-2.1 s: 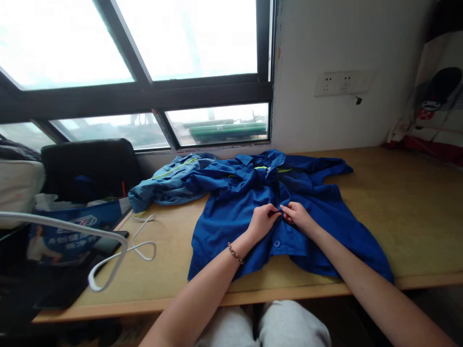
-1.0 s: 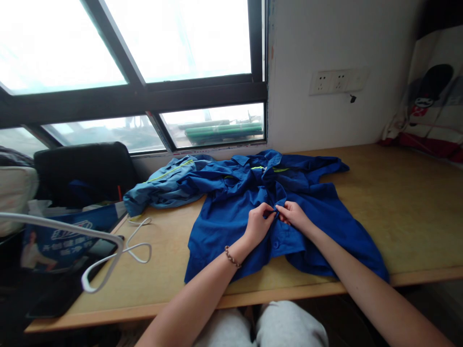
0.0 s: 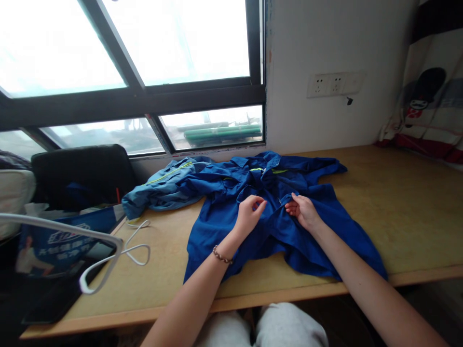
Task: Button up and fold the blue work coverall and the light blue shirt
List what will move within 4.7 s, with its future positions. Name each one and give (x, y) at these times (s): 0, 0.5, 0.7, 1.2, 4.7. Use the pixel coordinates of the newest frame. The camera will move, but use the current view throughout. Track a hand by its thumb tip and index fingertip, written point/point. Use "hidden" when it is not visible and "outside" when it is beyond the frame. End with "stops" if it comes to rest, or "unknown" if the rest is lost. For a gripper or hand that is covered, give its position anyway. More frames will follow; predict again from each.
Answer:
blue work coverall with reflective stripes: (277, 207) (277, 209) (277, 209) (277, 209) (170, 182)
left hand: (264, 205)/(265, 204) (273, 217)/(267, 221) (270, 216)/(268, 220) (268, 215)/(266, 216) (249, 209)/(246, 198)
right hand: (290, 194)/(292, 200) (271, 221)/(270, 220) (272, 222)/(271, 221) (269, 222)/(267, 224) (293, 252)/(283, 247)

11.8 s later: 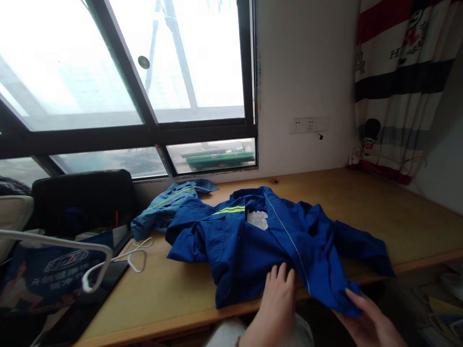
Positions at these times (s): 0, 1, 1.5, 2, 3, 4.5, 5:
blue work coverall with reflective stripes: (271, 246) (267, 262) (265, 268) (264, 268) (269, 249) stops

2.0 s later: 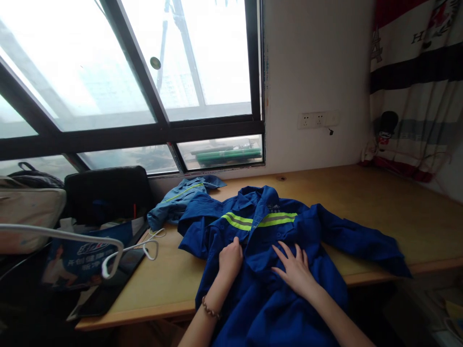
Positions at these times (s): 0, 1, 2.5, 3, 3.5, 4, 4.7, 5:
blue work coverall with reflective stripes: (269, 260) (275, 244) stops
left hand: (238, 245)/(238, 245) (255, 217)/(252, 216) (258, 215)/(255, 215) (259, 215)/(258, 215) (260, 215)/(258, 218) (259, 217)/(258, 219) (256, 213)/(250, 212) (257, 214)/(251, 210)
right hand: (275, 267)/(274, 246) (264, 216)/(261, 212) (262, 212)/(258, 212) (260, 213)/(260, 214) (261, 217)/(262, 220) (260, 218)/(261, 220) (259, 217)/(257, 211) (258, 218)/(256, 211)

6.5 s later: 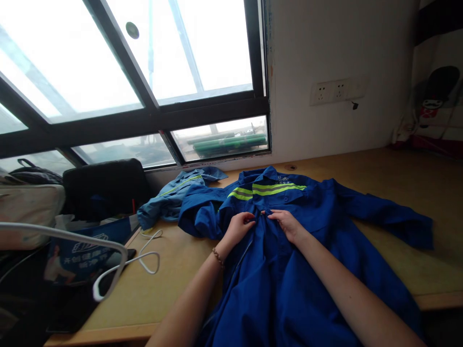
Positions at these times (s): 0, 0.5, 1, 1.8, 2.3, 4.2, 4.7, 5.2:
blue work coverall with reflective stripes: (288, 244) (285, 244) (284, 245) (283, 246) (283, 246) (286, 234) (280, 238) (278, 240)
left hand: (255, 221)/(256, 217) (255, 219)/(256, 219) (257, 219)/(257, 219) (260, 218)/(260, 218) (254, 215)/(253, 218) (246, 207)/(248, 206) (236, 253)/(230, 255) (226, 246)/(248, 234)
right hand: (269, 218)/(264, 211) (263, 218)/(260, 214) (262, 217)/(259, 215) (261, 219)/(263, 220) (257, 222)/(263, 218) unknown

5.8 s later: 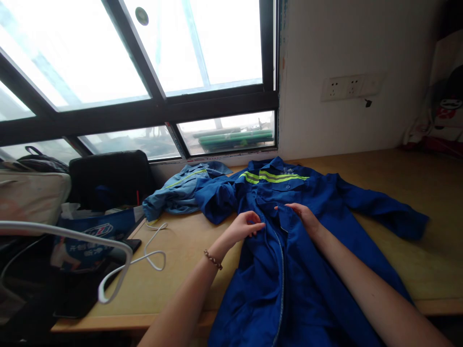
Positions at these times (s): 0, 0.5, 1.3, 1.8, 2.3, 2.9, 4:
left hand: (266, 225)/(262, 224) (272, 224)/(267, 225) (271, 223)/(265, 224) (271, 221)/(266, 223) (268, 220)/(261, 221) (268, 222)/(263, 216) (275, 222)/(278, 206)
right hand: (285, 205)/(276, 208) (274, 222)/(269, 221) (273, 223)/(270, 222) (272, 223)/(270, 222) (267, 229)/(270, 224) (270, 225)/(272, 220) (286, 219)/(288, 227)

